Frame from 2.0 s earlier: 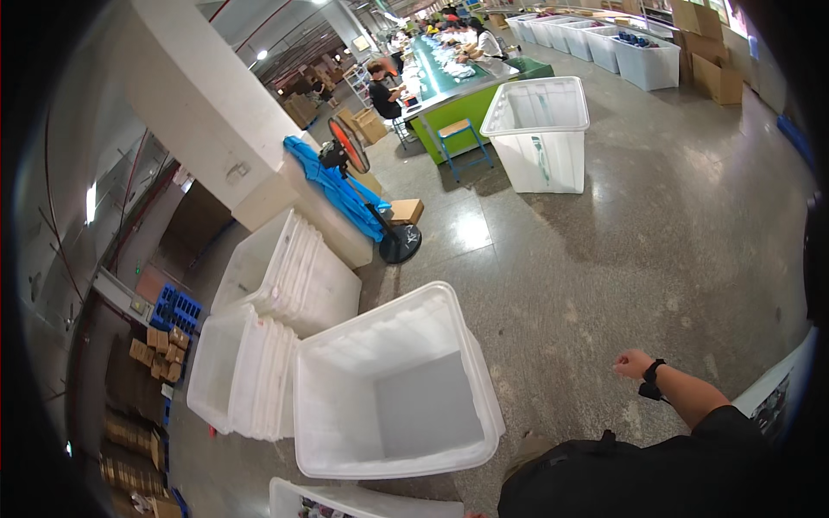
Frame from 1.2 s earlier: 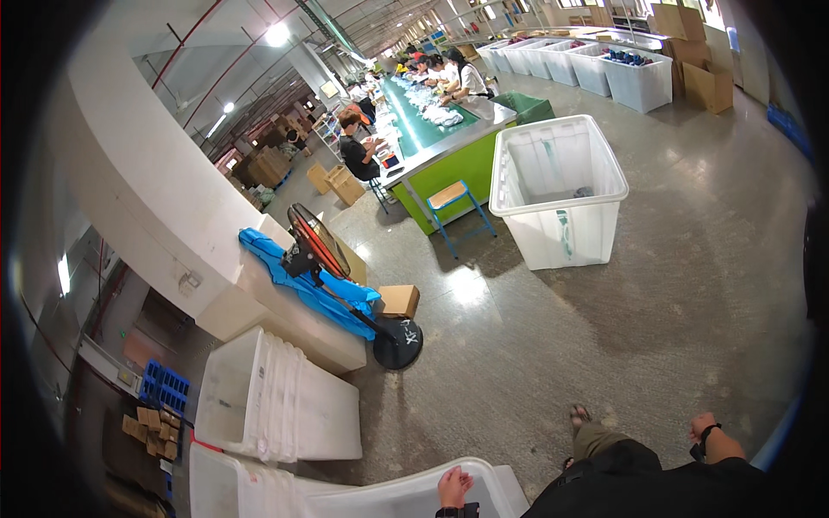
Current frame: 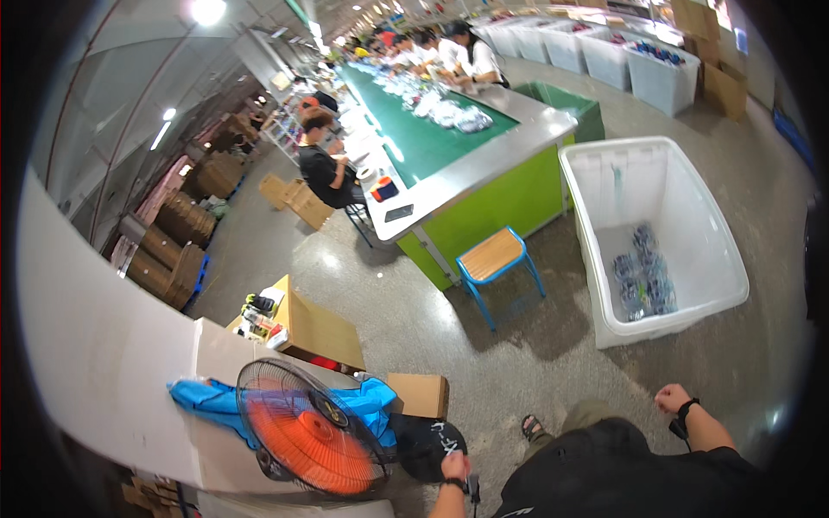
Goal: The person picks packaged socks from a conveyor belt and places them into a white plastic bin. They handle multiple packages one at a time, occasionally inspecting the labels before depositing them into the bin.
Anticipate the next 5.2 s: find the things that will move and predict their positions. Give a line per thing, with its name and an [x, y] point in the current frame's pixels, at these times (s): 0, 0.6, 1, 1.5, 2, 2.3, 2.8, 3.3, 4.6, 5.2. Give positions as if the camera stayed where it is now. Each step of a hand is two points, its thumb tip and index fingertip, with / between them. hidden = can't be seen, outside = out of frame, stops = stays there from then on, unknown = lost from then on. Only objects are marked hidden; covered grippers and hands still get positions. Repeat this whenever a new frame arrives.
bagged pair of blue and purple shoes: [471, 120] [471, 120] [471, 120] [471, 120] [471, 120] [480, 129] [489, 131] [493, 154] [611, 255] [617, 234]
left hand: [460, 452]/[464, 459] [452, 339]/[451, 343] [448, 277]/[448, 282] [465, 176]/[464, 180] [470, 138]/[464, 134] [473, 136]/[465, 131] [482, 134]/[478, 131] [474, 147]/[469, 150] [500, 152]/[501, 155] [498, 153]/[500, 155]
right hand: [659, 399]/[658, 401] [630, 308]/[630, 310] [619, 258]/[623, 262] [618, 255]/[620, 258] [598, 199]/[601, 201] [572, 170]/[575, 171] [541, 160]/[542, 155] [510, 162]/[512, 161] [620, 238]/[619, 249] [621, 227]/[622, 234]

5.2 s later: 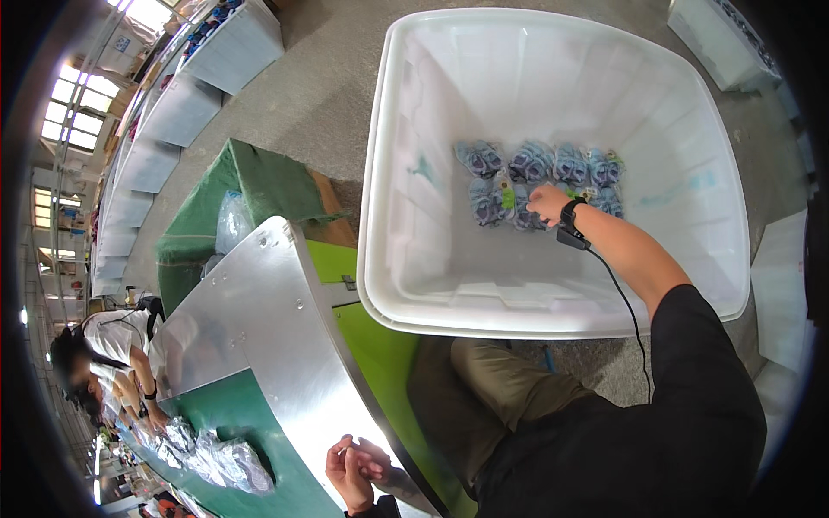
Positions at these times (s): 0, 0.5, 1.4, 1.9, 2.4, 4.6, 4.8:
bagged pair of blue and purple shoes: [242, 466] [242, 466] [268, 444] [357, 464] [415, 449] hidden hidden
bagged blue shoes with green label: [212, 457] [212, 457] [212, 457] [212, 457] [212, 457] [252, 437] [255, 441]
left hand: [347, 449]/[348, 440] [275, 463]/[259, 459] [285, 467]/[276, 467] [344, 488]/[306, 476] [385, 483]/[349, 438] [261, 460]/[265, 463] [275, 463]/[270, 468]
right hand: [530, 206]/[535, 206] [591, 256]/[583, 244] [586, 358]/[576, 339] [462, 439]/[442, 425] [452, 449]/[431, 421] [584, 276]/[572, 254] [570, 296]/[557, 276]

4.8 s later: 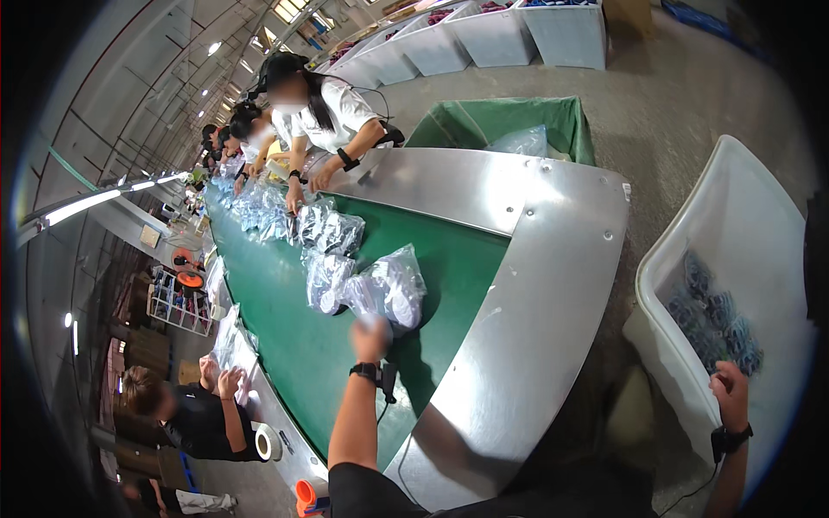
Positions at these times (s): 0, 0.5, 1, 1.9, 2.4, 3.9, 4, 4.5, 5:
bagged blue shoes with green label: [390, 290] [471, 360] [588, 387] [631, 390] [630, 433] [625, 448] [623, 445] [653, 392] [755, 372]
left hand: [382, 319]/[366, 318] [426, 375]/[414, 349] [564, 412]/[543, 354] [630, 431]/[604, 346] [614, 435]/[611, 381] [630, 440]/[624, 396] [627, 436]/[621, 394] [662, 431]/[643, 371] [540, 379]/[540, 367]
right hand: [717, 384]/[719, 366] [672, 400]/[673, 378] [631, 416]/[631, 374] [666, 444]/[692, 370] [687, 435]/[716, 387] [686, 423]/[688, 417] [685, 421]/[688, 409] [708, 406]/[701, 374] [756, 366]/[764, 367]

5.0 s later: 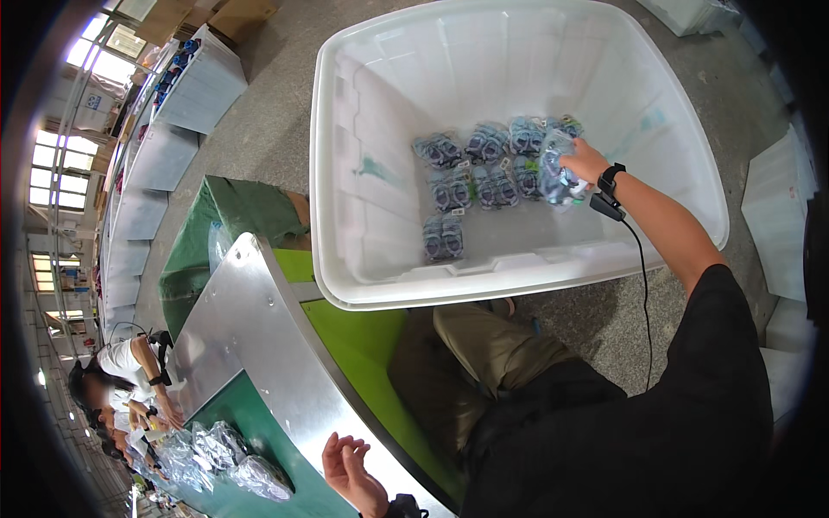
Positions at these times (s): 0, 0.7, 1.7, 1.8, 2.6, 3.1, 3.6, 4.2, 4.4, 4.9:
bagged blue shoes with green label: [562, 168] [484, 232] stops
bagged pair of blue and purple shoes: [262, 478] [262, 478] [294, 447] [305, 451] [383, 420] [398, 378] [491, 205] [560, 190] [521, 221] [521, 221]
left hand: [344, 449]/[339, 437] [316, 468]/[306, 459] [298, 465]/[298, 473] [318, 475]/[309, 482] [369, 474]/[339, 444] [389, 449]/[346, 405] [367, 413]/[347, 390] [331, 433]/[327, 426] [325, 438]/[322, 430] [280, 444]/[270, 443]
right hand: [558, 163]/[572, 145] [543, 187]/[541, 173] [540, 235]/[523, 212] [520, 262]/[501, 240] [401, 417]/[394, 402] [431, 405]/[409, 329] [528, 208]/[509, 153] [577, 171]/[593, 147] [580, 171]/[592, 157] [565, 202]/[556, 190]

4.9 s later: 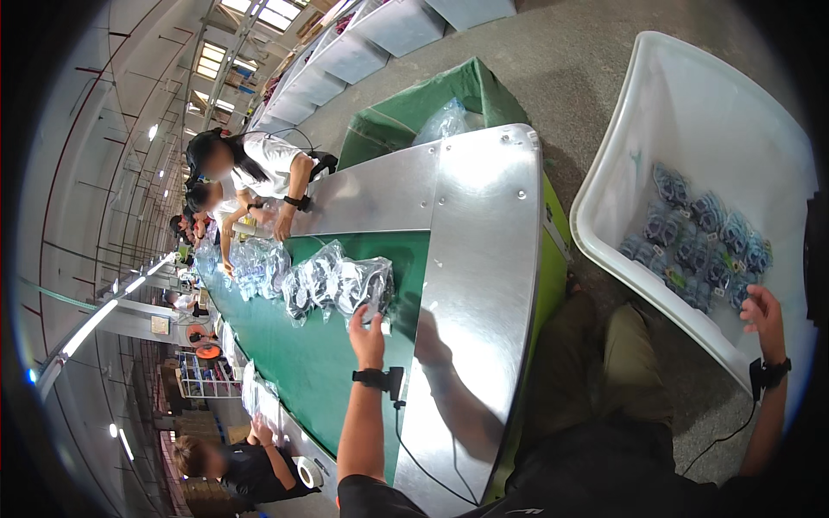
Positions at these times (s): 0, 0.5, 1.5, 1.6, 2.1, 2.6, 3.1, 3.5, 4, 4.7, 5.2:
bagged pair of black and red shoes: [368, 286] [380, 294] [452, 357] [452, 357] [452, 357] [452, 357] [452, 357] [465, 360] [523, 301] [543, 279] [593, 294]
bagged pair of black and red shoes: [324, 276] [324, 276] [337, 273] [339, 276] [370, 281] [412, 289] [439, 293] [397, 365] [448, 324] [465, 322] [524, 320]
left hand: [377, 315]/[366, 308] [372, 306]/[371, 315] [338, 298]/[327, 296] [330, 286]/[319, 290] [373, 309]/[353, 299] [386, 302]/[368, 298] [402, 300]/[370, 270] [393, 387]/[371, 358] [435, 342]/[438, 322] [460, 357]/[450, 310] [378, 312]/[375, 298]
right hand: [752, 304]/[750, 290] [679, 346]/[676, 325] [656, 370]/[659, 350] [650, 372]/[654, 350] [630, 384]/[632, 364] [625, 400]/[625, 379] [555, 341]/[555, 296] [440, 367]/[432, 317] [488, 323]/[478, 299] [528, 309]/[500, 286] unknown

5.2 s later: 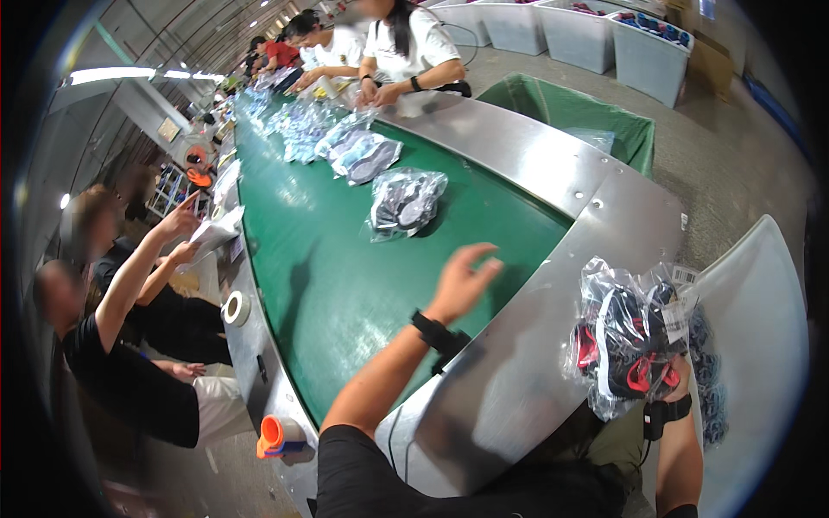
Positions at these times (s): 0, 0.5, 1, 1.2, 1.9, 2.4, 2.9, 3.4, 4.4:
bagged pair of black and red shoes: [644, 369] [656, 397] [651, 411] [651, 420] [672, 439] [694, 500] hidden hidden hidden
bagged pair of black and red shoes: [623, 358] [636, 377] [638, 390] [645, 407] [729, 419] hidden hidden hidden hidden
bagged black and red shoes with green label: [405, 202] [412, 204] [463, 281] [463, 274] [718, 313] hidden hidden hidden hidden
left hand: [495, 267]/[492, 250] [403, 224]/[390, 229] [416, 278]/[416, 268] [449, 274]/[421, 257] [701, 315]/[696, 278] unknown

